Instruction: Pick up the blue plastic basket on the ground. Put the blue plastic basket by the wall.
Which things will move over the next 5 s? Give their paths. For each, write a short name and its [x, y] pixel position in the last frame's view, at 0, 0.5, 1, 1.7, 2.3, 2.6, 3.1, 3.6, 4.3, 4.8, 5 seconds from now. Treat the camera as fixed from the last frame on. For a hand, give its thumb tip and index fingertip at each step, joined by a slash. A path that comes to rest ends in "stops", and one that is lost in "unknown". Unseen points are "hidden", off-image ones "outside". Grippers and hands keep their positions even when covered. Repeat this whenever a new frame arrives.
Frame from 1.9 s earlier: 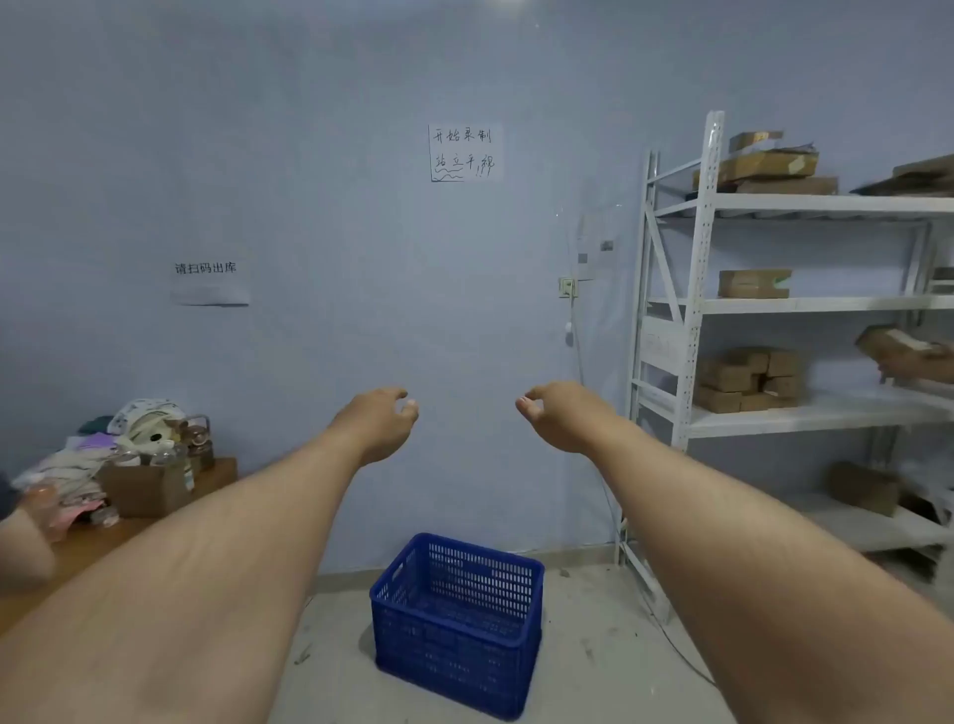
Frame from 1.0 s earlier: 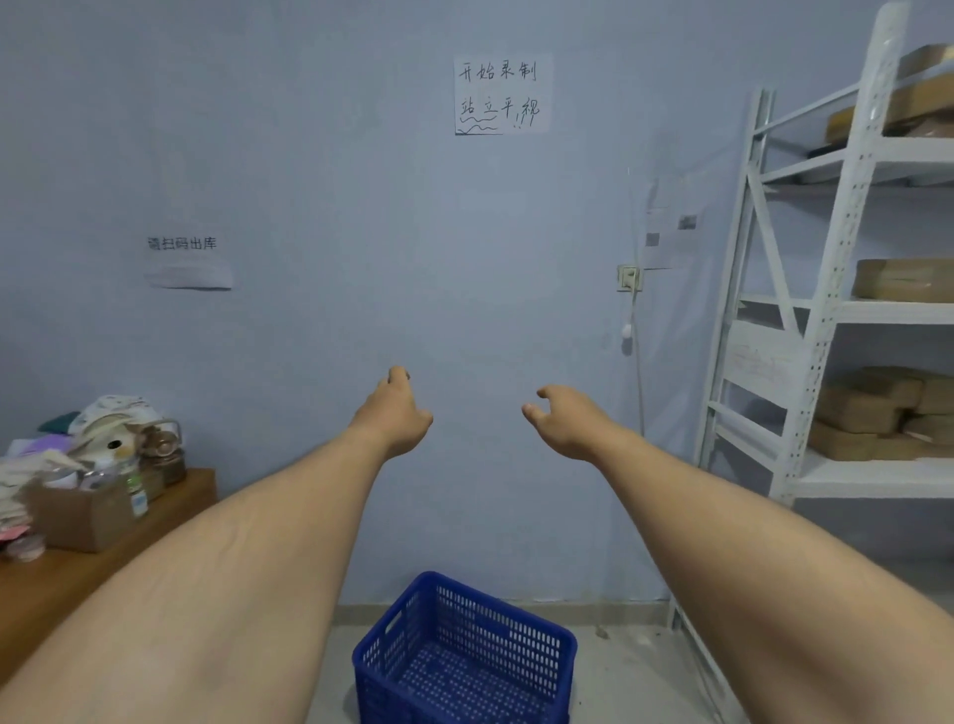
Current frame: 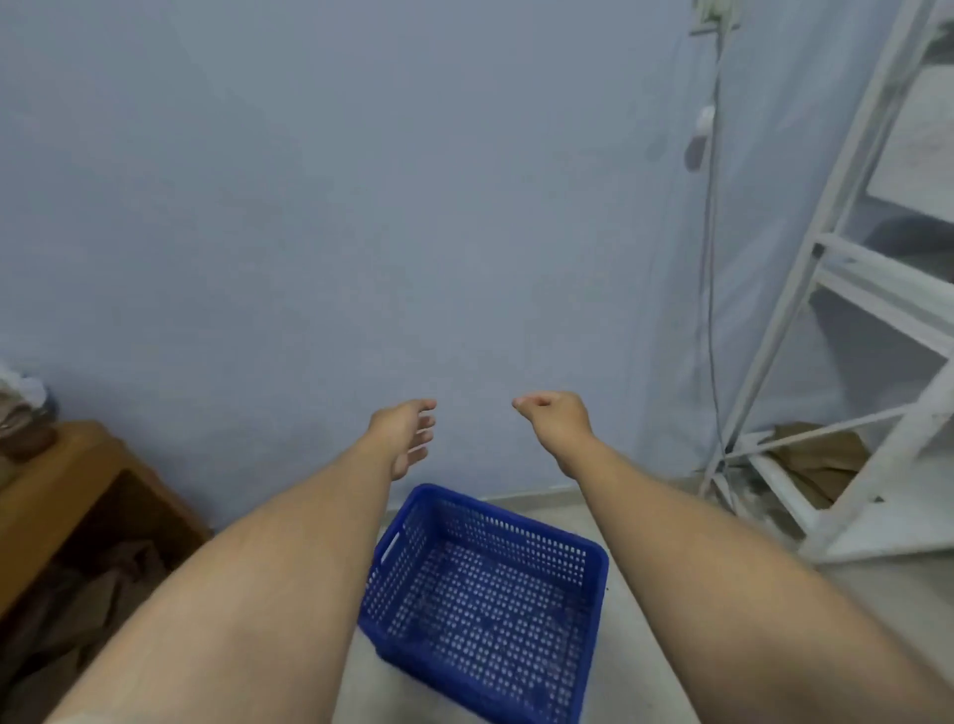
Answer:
blue plastic basket: [484, 609] [484, 609] [484, 609] [493, 543] [471, 552] [468, 551] [555, 595] stops
left hand: [425, 407]/[439, 408] [420, 558]/[438, 565] [411, 645]/[405, 657] [455, 609]/[453, 607] [446, 619]/[443, 620] [442, 616]/[438, 616] [461, 499]/[462, 517] [583, 343]/[586, 360] outside unknown

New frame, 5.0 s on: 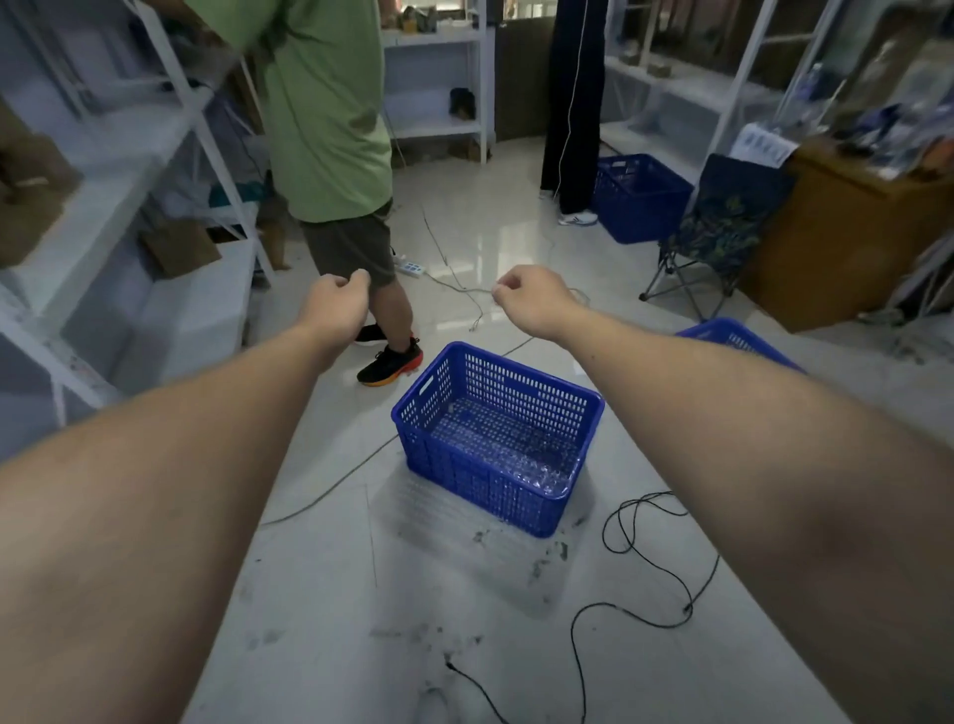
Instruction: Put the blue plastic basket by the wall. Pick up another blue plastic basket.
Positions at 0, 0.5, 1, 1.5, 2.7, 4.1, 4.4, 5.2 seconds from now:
blue plastic basket: [496, 437] [496, 437] [496, 437] [496, 437] [492, 437] [332, 507] [257, 599] outside
left hand: [362, 271]/[369, 293] [469, 251]/[466, 277] [503, 256]/[514, 265] [469, 291]/[477, 299] [476, 426]/[478, 430] [433, 559]/[419, 576] [393, 666]/[383, 681] outside
right hand: [496, 284]/[496, 288] [575, 272]/[576, 280] [607, 246]/[613, 265] [564, 266]/[572, 279] [522, 361]/[529, 369] [297, 354]/[291, 351] [135, 432]/[134, 434] outside

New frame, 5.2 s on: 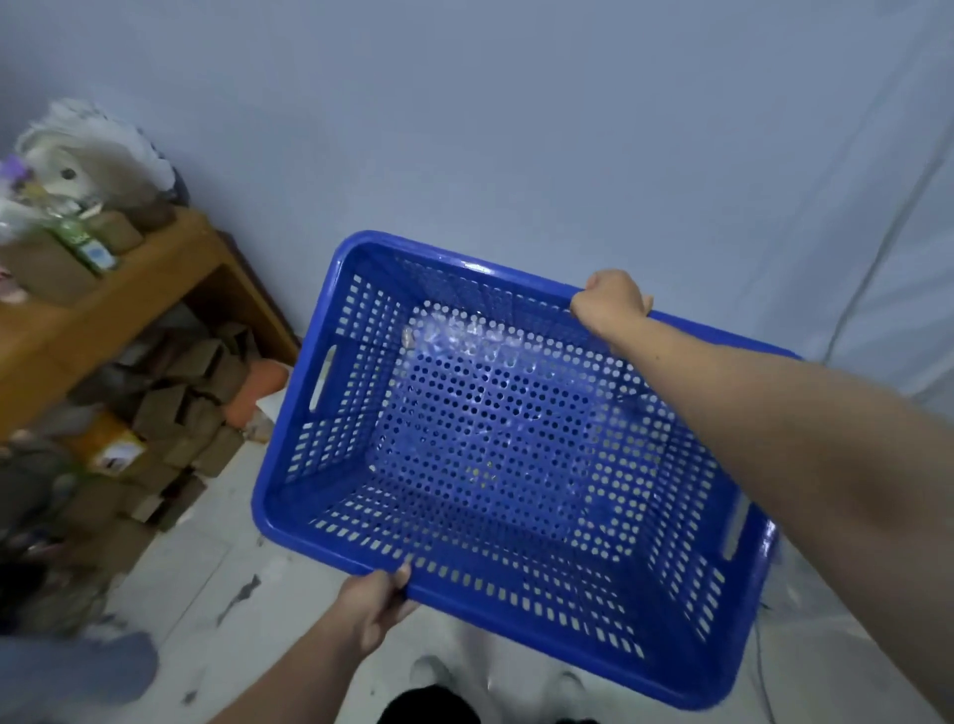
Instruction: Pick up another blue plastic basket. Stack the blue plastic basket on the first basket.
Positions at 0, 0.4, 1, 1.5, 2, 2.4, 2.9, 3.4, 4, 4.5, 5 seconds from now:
blue plastic basket: [514, 463] [476, 400] [459, 379] [474, 404] [477, 376] [470, 372] [470, 373] [471, 378] [465, 375] stops
left hand: [411, 577]/[412, 568] [403, 487]/[406, 480] [408, 446]/[407, 448] [419, 468]/[410, 476] [375, 357]/[364, 346] [353, 355]/[353, 345] [365, 359]/[359, 351] [346, 387]/[342, 376] [392, 418]/[392, 425] [389, 449]/[400, 425] [390, 439]/[400, 410]
right hand: [598, 306]/[591, 305] [529, 284]/[522, 284] [513, 301]/[515, 294] [567, 428]/[607, 420] [590, 450]/[599, 453] [589, 432]/[596, 430] [589, 427]/[596, 429] [591, 435]/[598, 440] [499, 466]/[513, 469] [487, 482]/[494, 454] [475, 477]/[490, 440]

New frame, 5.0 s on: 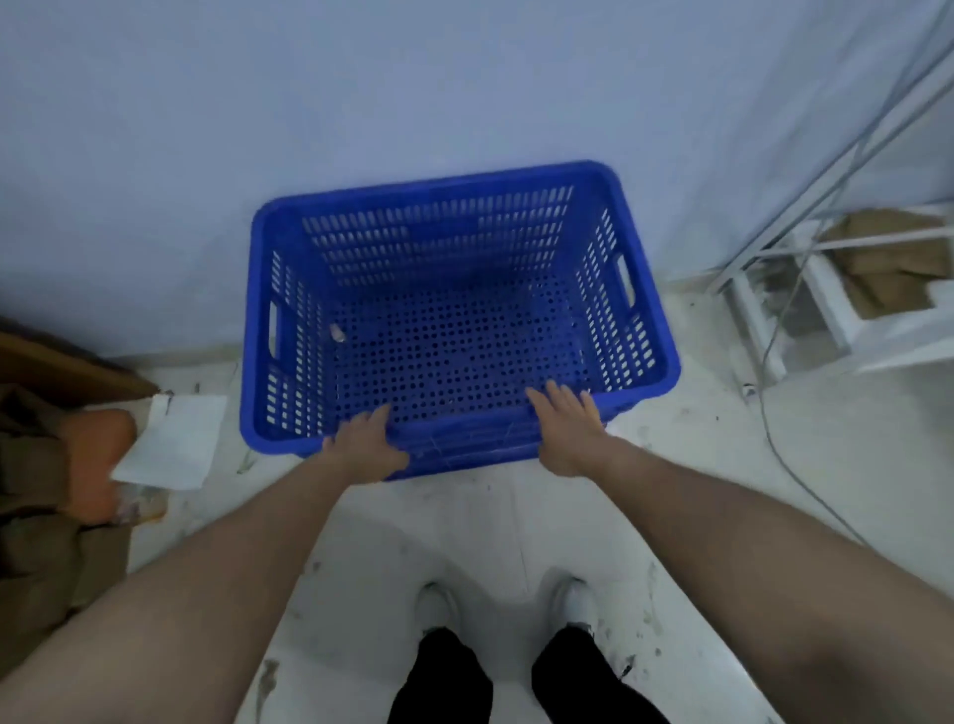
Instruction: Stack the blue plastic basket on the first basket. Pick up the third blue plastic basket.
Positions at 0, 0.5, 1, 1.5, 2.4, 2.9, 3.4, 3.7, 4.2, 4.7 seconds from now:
blue plastic basket: [455, 321] [622, 331] stops
left hand: [406, 458]/[384, 407] [716, 235]/[684, 296] unknown
right hand: [550, 443]/[535, 385] outside unknown

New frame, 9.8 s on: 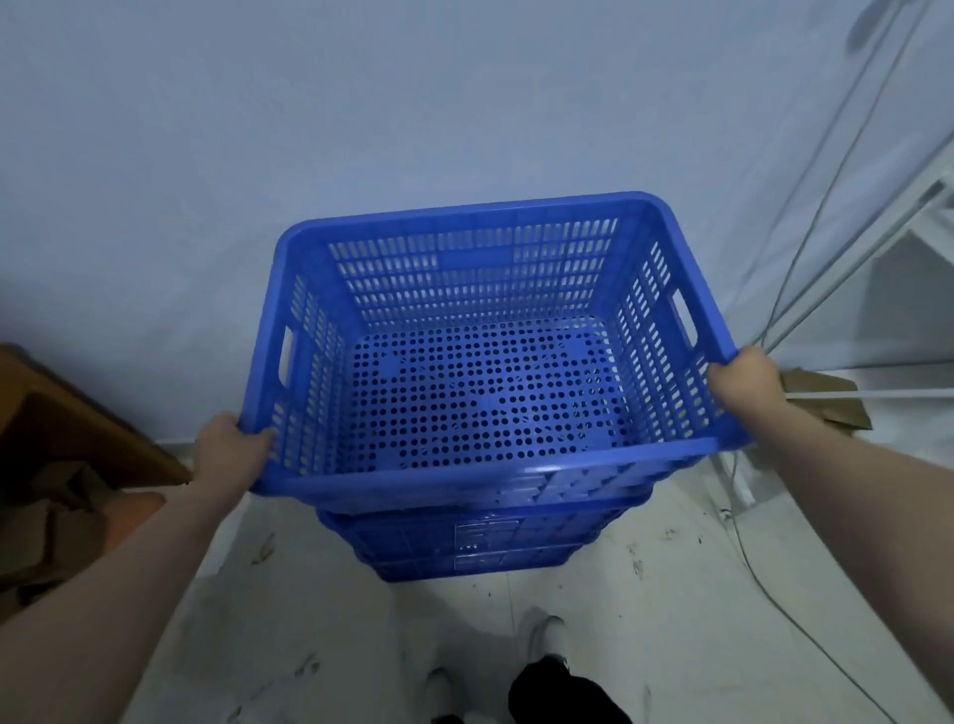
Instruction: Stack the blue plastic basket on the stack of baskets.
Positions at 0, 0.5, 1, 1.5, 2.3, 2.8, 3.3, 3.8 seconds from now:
lighter blue plastic basket: [489, 363] [494, 347] [486, 348] [485, 351] [480, 344] [486, 360] [490, 356] [489, 369]
left hand: [274, 432]/[259, 438] [277, 376]/[261, 380] [275, 388]/[260, 390] [274, 388]/[242, 371] [421, 411]/[397, 432] [411, 454]/[393, 461] [419, 456]/[399, 447] [424, 463]/[407, 428]
right hand: [716, 367]/[728, 374] [713, 362]/[717, 371] [708, 354]/[717, 352] [706, 361]/[724, 348] [559, 397]/[593, 430] [573, 452]/[599, 444] [588, 446]/[602, 434] [574, 449]/[587, 421]

